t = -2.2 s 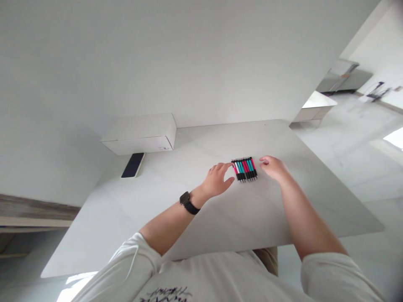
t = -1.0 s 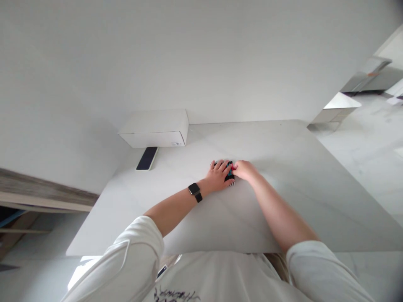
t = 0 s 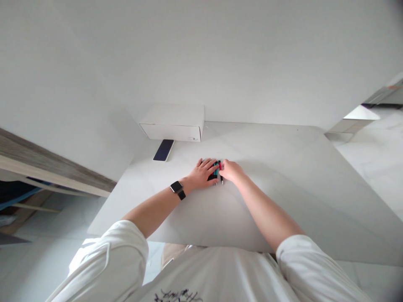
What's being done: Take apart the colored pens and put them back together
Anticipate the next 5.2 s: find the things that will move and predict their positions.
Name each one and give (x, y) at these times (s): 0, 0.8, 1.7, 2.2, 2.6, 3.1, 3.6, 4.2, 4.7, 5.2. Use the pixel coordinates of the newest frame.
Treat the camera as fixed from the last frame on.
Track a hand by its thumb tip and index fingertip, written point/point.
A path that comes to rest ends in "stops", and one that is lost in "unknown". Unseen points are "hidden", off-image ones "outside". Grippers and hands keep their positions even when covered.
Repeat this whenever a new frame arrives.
red pen with black grip: (222, 170) (215, 162) (195, 171) hidden hidden hidden (196, 167) stops
teal pen barrel: (279, 169) (279, 169) (279, 169) (216, 169) (217, 168) (214, 168) stops
left hand: (218, 181)/(220, 166) (212, 160)/(212, 161) (196, 166)/(192, 167) (199, 165)/(198, 161) (205, 170)/(207, 162) (201, 170)/(204, 163) (223, 176)/(226, 170) (227, 181)/(230, 178) (213, 170)/(212, 168) (214, 173)/(211, 173)
right hand: (222, 171)/(223, 166) (216, 166)/(216, 160) (223, 170)/(220, 162) (215, 177)/(215, 162) (214, 177)/(213, 166) (210, 177)/(211, 166) (241, 174)/(238, 168) (246, 174)/(242, 171) (249, 171)/(245, 170) (250, 171)/(247, 170)

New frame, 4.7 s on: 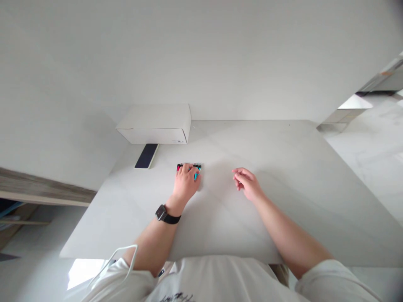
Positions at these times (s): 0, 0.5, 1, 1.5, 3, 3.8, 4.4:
teal pen barrel: (200, 169) (201, 171) (223, 182) (228, 176) stops
black pen grip: hidden hidden (212, 187) (214, 176) stops
left hand: (199, 175)/(199, 173) (201, 177)/(199, 177) (216, 186)/(216, 185) (213, 180)/(213, 174) (213, 178)/(211, 177) stops
right hand: (236, 175)/(234, 173) (238, 175)/(235, 173) (229, 182)/(227, 176) (235, 176)/(234, 174) stops

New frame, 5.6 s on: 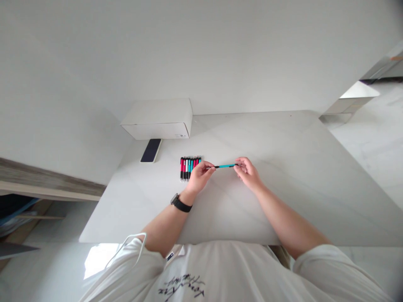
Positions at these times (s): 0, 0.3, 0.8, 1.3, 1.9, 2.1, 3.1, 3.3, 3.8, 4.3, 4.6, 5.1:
teal pen barrel: (228, 166) (228, 166) (228, 167) (230, 166) (231, 167) (235, 163) (246, 163) (246, 162) (248, 167) stops
black pen grip: (217, 167) (217, 167) (216, 167) (216, 172) (215, 172) (213, 173) (211, 172) (211, 172) (211, 172) (211, 173) stops
left hand: (215, 169)/(213, 167) (215, 169)/(213, 167) (215, 168)/(213, 167) (222, 174)/(220, 171) (221, 172)/(222, 171) stops

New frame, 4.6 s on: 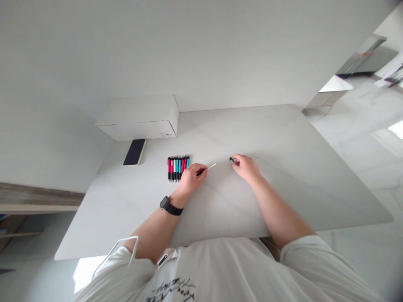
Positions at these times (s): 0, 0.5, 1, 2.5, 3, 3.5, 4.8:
thin white ink refill: (211, 166) (214, 168) (215, 169) (231, 160) (222, 166) stops
right hand: (233, 162)/(232, 159) (225, 167)/(222, 163) (222, 168)/(221, 170) (234, 146)/(234, 151) (219, 155)/(222, 158) (220, 155)/(224, 158) (221, 160)/(219, 162)

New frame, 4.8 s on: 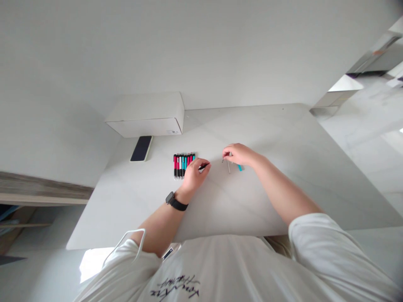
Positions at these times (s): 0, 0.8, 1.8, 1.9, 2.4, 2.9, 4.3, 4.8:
black pen grip: (203, 166) (207, 169) (216, 165) (216, 165) (216, 165) (218, 165) (217, 187) (215, 175)
silver pen tip: (199, 169) (202, 172) (210, 166) (210, 166) (210, 166) (210, 168) (205, 162) hidden
right hand: (226, 158)/(225, 160) (222, 160)/(221, 162) (222, 164)/(222, 168) (222, 165)/(222, 167) (222, 165)/(222, 167) (221, 167)/(221, 165) (215, 182)/(212, 177) (218, 177)/(211, 174)

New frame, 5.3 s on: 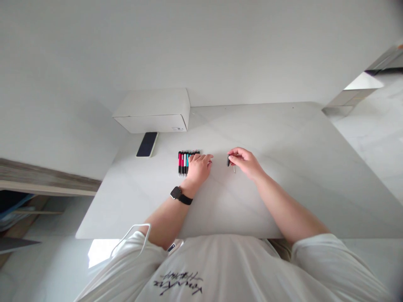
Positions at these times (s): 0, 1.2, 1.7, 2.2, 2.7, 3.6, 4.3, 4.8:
black pen grip: (229, 161) (221, 163) (221, 163) (221, 163) (221, 163) (220, 158) (225, 163) (225, 164)
left hand: (210, 164)/(214, 158) (212, 164)/(214, 157) (226, 184)/(226, 185) (224, 183)/(221, 186) (214, 165)/(215, 162) (212, 162)/(213, 160) (216, 166)/(216, 164) (217, 166)/(216, 164)
right hand: (230, 157)/(228, 155) (226, 150)/(223, 149) (234, 183)/(231, 184) (233, 184)/(232, 188) (233, 181)/(230, 183) (225, 159)/(222, 158) (229, 166)/(227, 164) (229, 167)/(227, 165)

